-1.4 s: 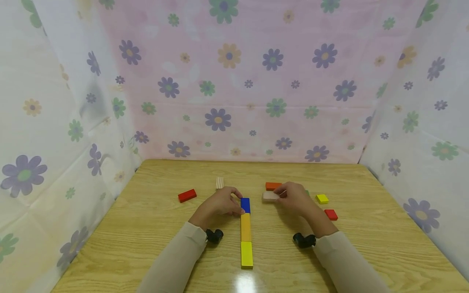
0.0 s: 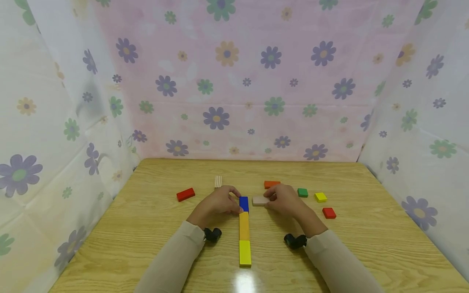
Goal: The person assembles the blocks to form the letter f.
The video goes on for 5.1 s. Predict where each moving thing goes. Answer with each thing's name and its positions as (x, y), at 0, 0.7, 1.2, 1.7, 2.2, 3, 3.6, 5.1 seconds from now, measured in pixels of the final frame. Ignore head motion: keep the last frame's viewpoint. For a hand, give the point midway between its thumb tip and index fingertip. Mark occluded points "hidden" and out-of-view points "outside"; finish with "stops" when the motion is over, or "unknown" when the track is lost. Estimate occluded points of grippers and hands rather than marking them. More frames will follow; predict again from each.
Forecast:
left hand: (246, 206) (246, 206) (246, 206) (246, 206) (246, 206) (246, 206) (247, 204) (202, 182)

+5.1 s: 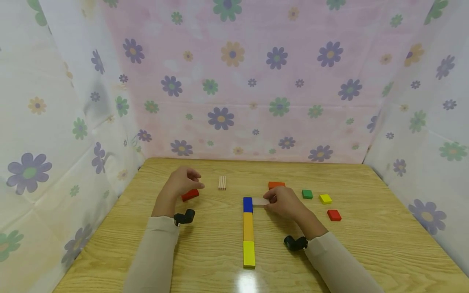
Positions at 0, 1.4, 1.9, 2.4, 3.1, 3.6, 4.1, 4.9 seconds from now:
long red block: (190, 195) (191, 194) (191, 194) (191, 193) (203, 190) (211, 191) (220, 194) (229, 199)
left hand: (206, 182) (195, 195) (194, 196) (196, 195) (207, 191) (217, 193) (225, 197) (234, 202)

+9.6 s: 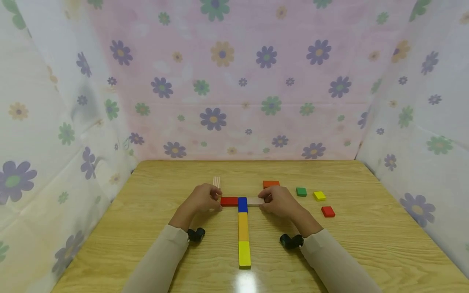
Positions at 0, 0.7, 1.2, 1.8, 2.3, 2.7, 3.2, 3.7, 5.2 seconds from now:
striped wood-grain block: (216, 182) (216, 182) (216, 182) (216, 182) (216, 182) (216, 182) (216, 182) (215, 181) (232, 182)
right hand: (264, 203) (264, 203) (264, 203) (262, 199) (246, 187) (231, 180) (224, 180) (222, 183) (238, 183)

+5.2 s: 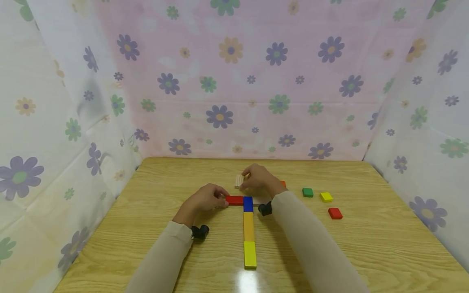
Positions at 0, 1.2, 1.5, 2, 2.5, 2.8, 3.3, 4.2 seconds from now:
striped wood-grain block: (239, 181) (248, 179) (249, 181) (248, 185) (248, 188) stops
right hand: (244, 182) (253, 181) (254, 183) (254, 186) stops

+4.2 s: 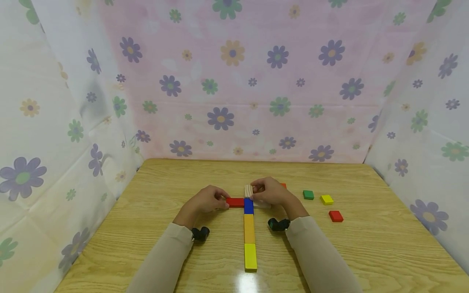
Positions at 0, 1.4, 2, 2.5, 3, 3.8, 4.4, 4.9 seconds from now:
dark orange block: (283, 186) (283, 186) (283, 186) (283, 186) (283, 186) (278, 187) (278, 185) (266, 180)
right hand: (254, 191) (253, 190) (255, 184) (270, 174) (285, 177) (287, 187) (287, 185) (276, 180)

